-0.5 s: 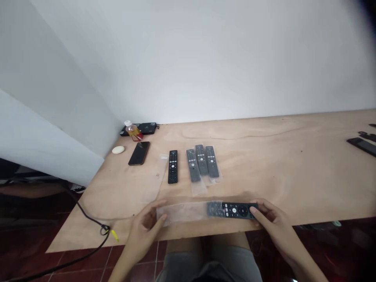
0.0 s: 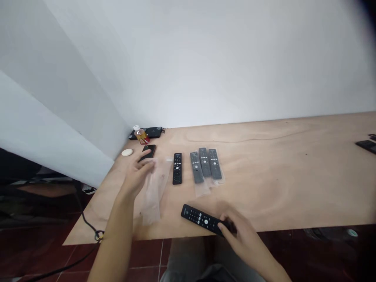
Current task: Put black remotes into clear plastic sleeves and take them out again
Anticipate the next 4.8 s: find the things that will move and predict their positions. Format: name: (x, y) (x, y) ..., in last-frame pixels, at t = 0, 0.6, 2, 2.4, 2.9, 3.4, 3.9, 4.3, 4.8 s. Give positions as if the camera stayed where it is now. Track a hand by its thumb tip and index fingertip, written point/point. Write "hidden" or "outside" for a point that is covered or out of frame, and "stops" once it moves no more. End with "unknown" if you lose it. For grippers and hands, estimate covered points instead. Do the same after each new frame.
black remote control: (204, 221) (190, 186) (186, 167) stops
clear plastic sleeve: (154, 192) (163, 179) stops
black remote control: (196, 167) (196, 167) (196, 209) (196, 208) (196, 207) (195, 208) (218, 205) (219, 205) (197, 173)
clear plastic sleeve: (198, 174) (198, 174) (203, 206) (202, 206) (201, 206) (198, 207) (195, 210) (173, 220) (182, 219)
left hand: (155, 162)/(150, 151) (167, 193)/(163, 184) (194, 216)/(194, 202) (191, 214)/(192, 201) (190, 213)/(191, 201) (190, 214)/(191, 202) (186, 219)/(186, 207) (159, 231)/(161, 222) (169, 227)/(170, 218)
right hand: (222, 222)/(220, 223) (191, 196)/(187, 190) (228, 204)/(223, 198) (224, 201)/(219, 206) (216, 200)/(212, 203) (207, 207)/(206, 205) (238, 201)/(235, 196) (231, 209)/(234, 211) (200, 180)/(200, 178)

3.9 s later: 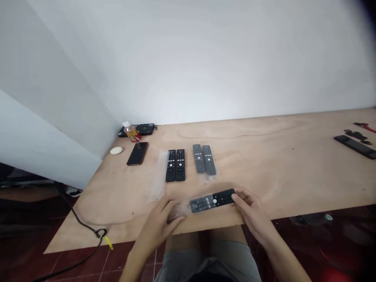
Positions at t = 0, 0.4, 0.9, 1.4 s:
black remote control: (213, 201) (214, 200) (192, 169) (191, 167)
clear plastic sleeve: (190, 207) (168, 218) (177, 216) (190, 217)
left hand: (181, 215)/(181, 204) (154, 229)/(155, 221) (163, 225)/(164, 216) (167, 214)/(168, 216)
right hand: (232, 196)/(229, 191) (225, 204)/(229, 205) (195, 177)/(195, 175) (209, 207)/(212, 211)

